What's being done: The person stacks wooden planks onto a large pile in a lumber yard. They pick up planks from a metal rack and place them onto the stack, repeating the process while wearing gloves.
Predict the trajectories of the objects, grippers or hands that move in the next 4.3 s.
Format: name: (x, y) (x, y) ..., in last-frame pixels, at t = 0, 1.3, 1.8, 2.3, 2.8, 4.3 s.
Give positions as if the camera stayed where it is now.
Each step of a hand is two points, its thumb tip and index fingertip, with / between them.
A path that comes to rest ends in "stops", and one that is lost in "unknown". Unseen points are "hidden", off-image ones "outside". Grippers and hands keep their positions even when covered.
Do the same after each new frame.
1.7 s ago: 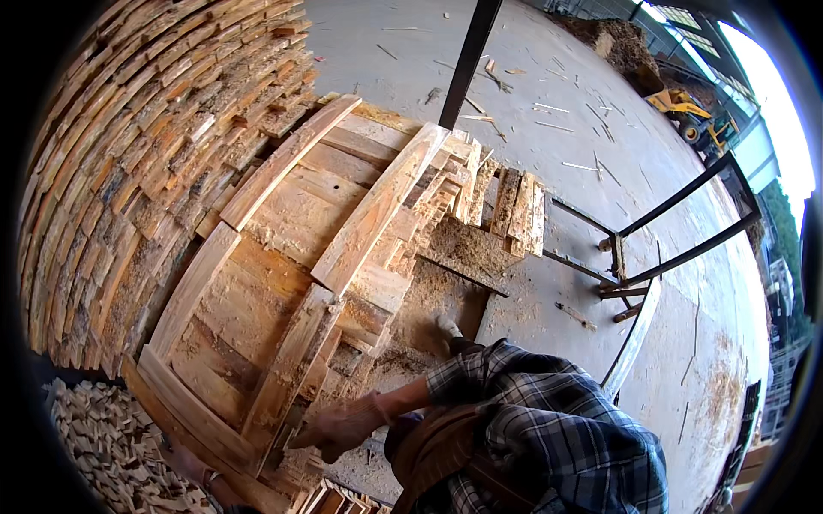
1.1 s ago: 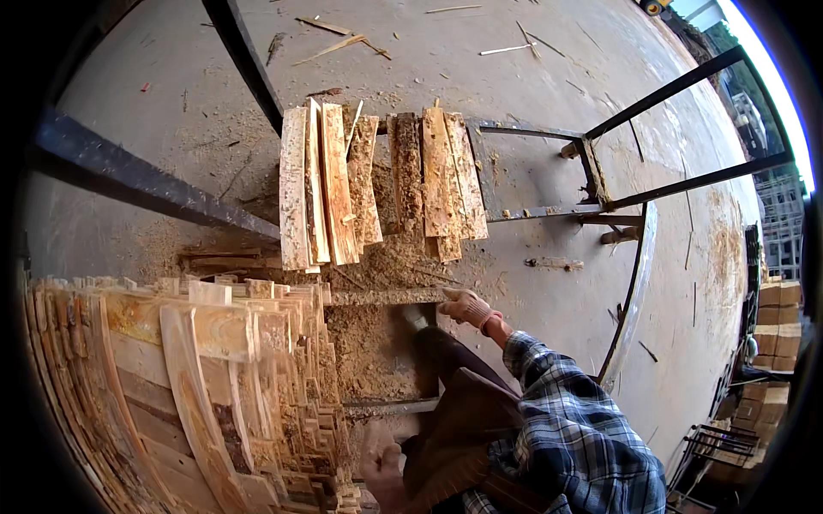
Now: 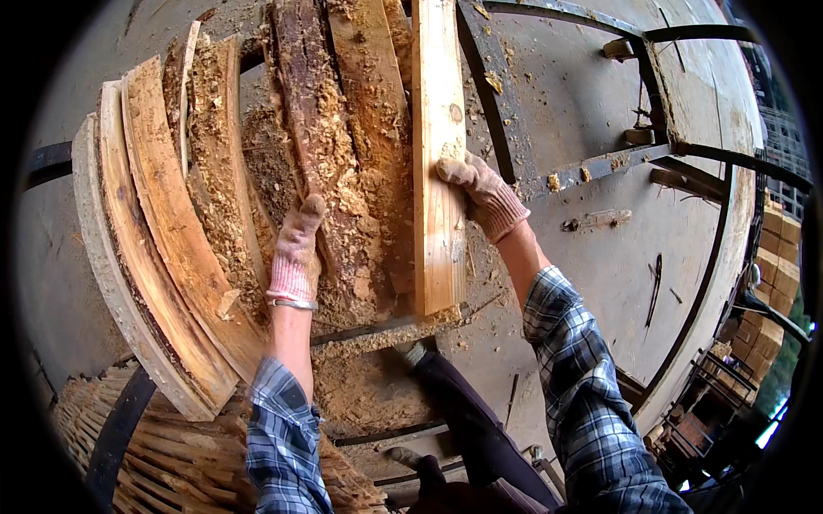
dark bark-covered plank: (321, 161) outside hidden hidden hidden hidden
orange sawdust-covered plank: (379, 128) outside hidden hidden hidden hidden
thick light plank: (438, 154) outside hidden hidden hidden hidden
left hand: (287, 219)/(306, 202) outside/(385, 512) unknown
right hand: (443, 159)/(430, 157) outside/(476, 503) unknown

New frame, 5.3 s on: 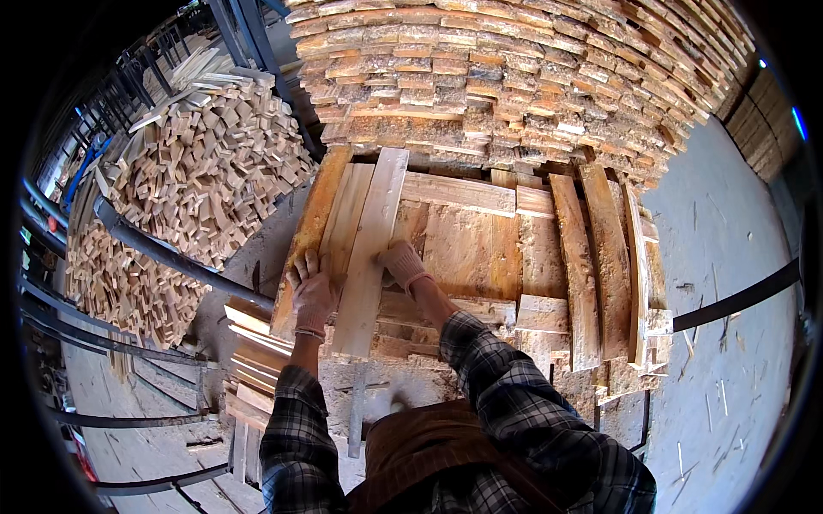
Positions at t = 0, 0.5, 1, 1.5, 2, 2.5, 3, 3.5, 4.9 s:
pale long plank: (372, 251) (373, 247) (382, 248) (382, 216) stops
bunch of short planks: hidden hidden hidden (264, 368) (259, 373) (266, 386) (279, 423) (442, 275) (492, 260)
smooth yellowish plank: hidden hidden hidden hidden (273, 360) (288, 382) (286, 416) (461, 246) (434, 252)
left hand: (344, 280)/(322, 250) (350, 280)/(325, 248) (368, 316)/(341, 292) (329, 424)/(321, 429) (291, 388)/(291, 397) (299, 411)/(305, 416) (312, 457)/(318, 449) (418, 296)/(414, 289) (402, 263)/(382, 236)
right hand: (374, 255)/(377, 260) (373, 253)/(382, 259) (389, 239)/(391, 239) (343, 403)/(343, 388) (305, 372)/(309, 370) (309, 408)/(314, 405) (293, 438)/(293, 434) (466, 273)/(454, 257) (486, 268)/(509, 238)

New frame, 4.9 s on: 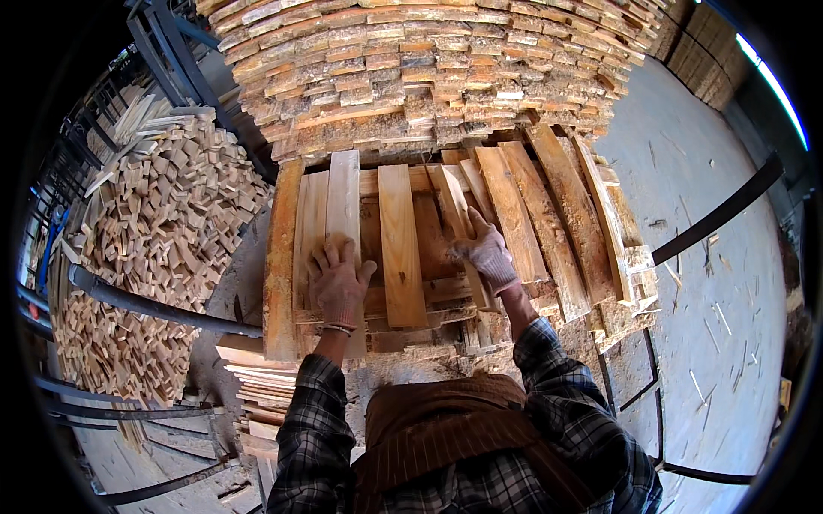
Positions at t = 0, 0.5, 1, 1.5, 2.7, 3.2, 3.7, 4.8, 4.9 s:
dark bark-covered plank: (547, 227) (547, 227) (547, 227) (547, 227) (545, 230) (505, 241) (482, 242) stops
thick light plank: (607, 216) (607, 216) (607, 216) (602, 202) (608, 221) (608, 221) (608, 221) (511, 240) (511, 239)
bunch of short planks: (457, 235) (421, 235) (418, 228) (418, 235) stops
smooth yellowish plank: (400, 244) (378, 246) (379, 233) stops
left hand: (372, 263)/(347, 241) (372, 267)/(348, 242) (371, 269)/(345, 242) (374, 268)/(350, 241) (356, 270)/(340, 244) (358, 267)/(338, 241) (358, 267)/(341, 242) (364, 263)/(345, 238) (359, 268)/(341, 244)
right hand: (454, 247)/(469, 214) (424, 244)/(419, 229) (434, 195)/(439, 189) (581, 178)/(595, 166) (495, 226)/(503, 218) (504, 232)/(499, 223) (535, 214)/(544, 187) (515, 228)/(522, 213) (518, 222)/(520, 211)

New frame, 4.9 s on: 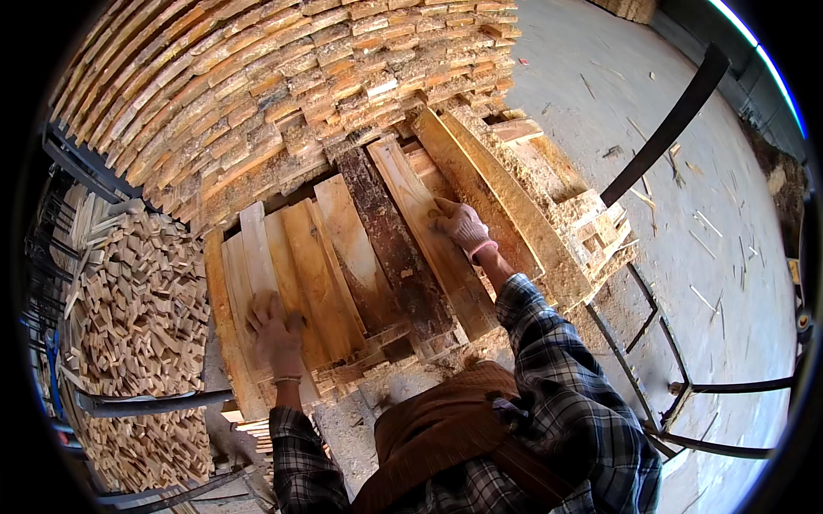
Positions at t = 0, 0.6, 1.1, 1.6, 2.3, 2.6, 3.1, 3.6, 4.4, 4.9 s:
orange sawdust-covered plank: (478, 190) (478, 190) (478, 190) (461, 178) (425, 238) stops
thick light plank: (431, 235) (432, 238) (543, 174) (559, 195) (541, 170) (547, 172) (374, 184) (287, 224) stops
smooth yellowish plank: (289, 276) (289, 276) (289, 276) (289, 276) (289, 276) (289, 276) (296, 282) (295, 322) (273, 327) (277, 331)
brown plank with pointed pale grain: hidden hidden (524, 178) (524, 178) (524, 178) (524, 178) (524, 178) (524, 178) (524, 178) (524, 196)
rough bark-edged plank: hidden hidden hidden hidden hidden hidden hidden hidden (551, 174) (567, 172)
left hand: (295, 312)/(272, 295) (291, 315)/(269, 295) (310, 283)/(277, 273) (349, 288)/(309, 266) (342, 289)/(305, 264) (349, 281)/(307, 261) (309, 289)/(277, 277) (307, 342)/(285, 321) (278, 343)/(275, 331) (277, 343)/(278, 331)
right hand: (434, 214)/(435, 200) (433, 221)/(428, 213) (549, 185)/(549, 178) (468, 204)/(475, 187) (534, 188)/(540, 166) (552, 182)/(556, 166) (406, 170)/(392, 158) (297, 237)/(282, 218) (545, 172)/(548, 163) (519, 202)/(520, 164)

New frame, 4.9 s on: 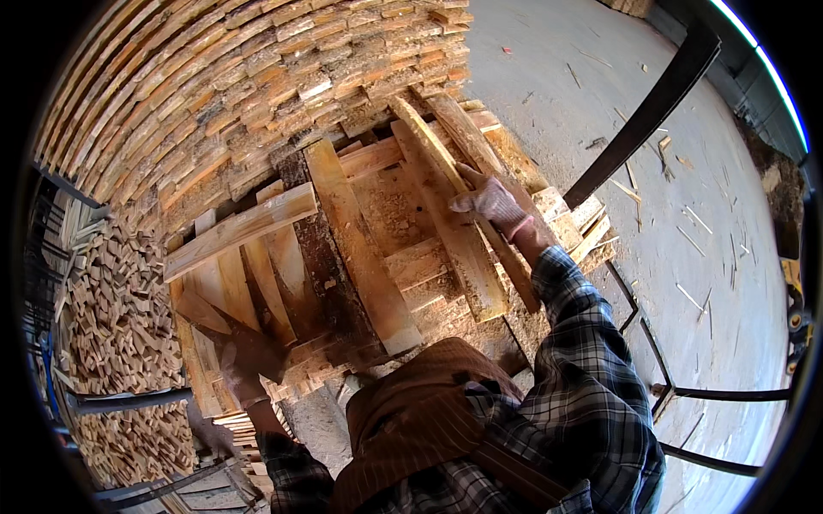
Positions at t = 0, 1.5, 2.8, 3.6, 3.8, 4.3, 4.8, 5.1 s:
smooth yellowish plank: (231, 334) (268, 334) (268, 336) (256, 336) stops
brown plank with pointed pale grain: (463, 199) (387, 211) stops
rough bark-edged plank: (489, 167) (489, 167) (496, 157) (507, 137) (500, 144) hidden hidden hidden
left hand: (230, 347)/(231, 335) (303, 284)/(277, 268) (296, 289)/(276, 274) (296, 294)/(276, 279) (304, 286)/(280, 271) (276, 324)/(258, 310) (275, 459)/(277, 460) (268, 435)/(268, 427)
right hand: (454, 206)/(460, 164) (394, 215)/(399, 194) (480, 182)/(496, 147) (504, 166)/(507, 138) (509, 161)/(507, 136) (389, 396)/(373, 381) (242, 414)/(242, 395) (240, 372)/(242, 360)

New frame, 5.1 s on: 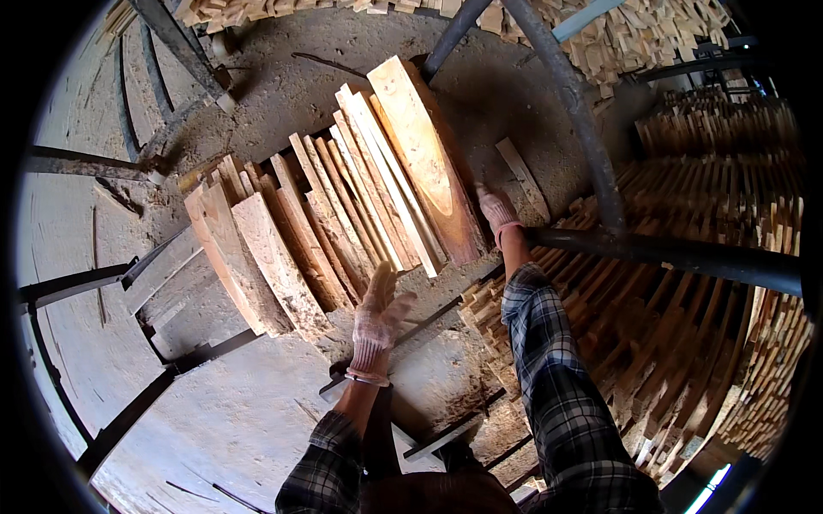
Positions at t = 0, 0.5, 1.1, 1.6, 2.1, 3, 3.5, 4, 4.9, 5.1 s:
rough bark-edged plank: hidden hidden hidden (661, 461) (661, 461) (661, 461) (662, 460) (654, 459) (653, 484) (653, 484)
wide golden plank with reddish end: (424, 157) (402, 168) (400, 403) (691, 495) (691, 478) (686, 481) (683, 474) (668, 462) (660, 471) (660, 471)
smooth tan plank: hidden (436, 166) (391, 372) (690, 472) (667, 456) (666, 447) stops
left hand: (398, 301)/(384, 263) (396, 247)/(397, 235) (398, 473)/(404, 453) outside outside/(651, 501) (651, 513)/(654, 500) (652, 492)/(654, 478) (638, 480)/(656, 462) (667, 474)/(672, 459) outside
right hand: (473, 178)/(484, 173) (423, 217)/(447, 204) (382, 406)/(375, 395) outside/(682, 492) (671, 461)/(667, 452) (660, 458)/(667, 453) (656, 469)/(660, 465) (648, 472)/(649, 465) outside outside

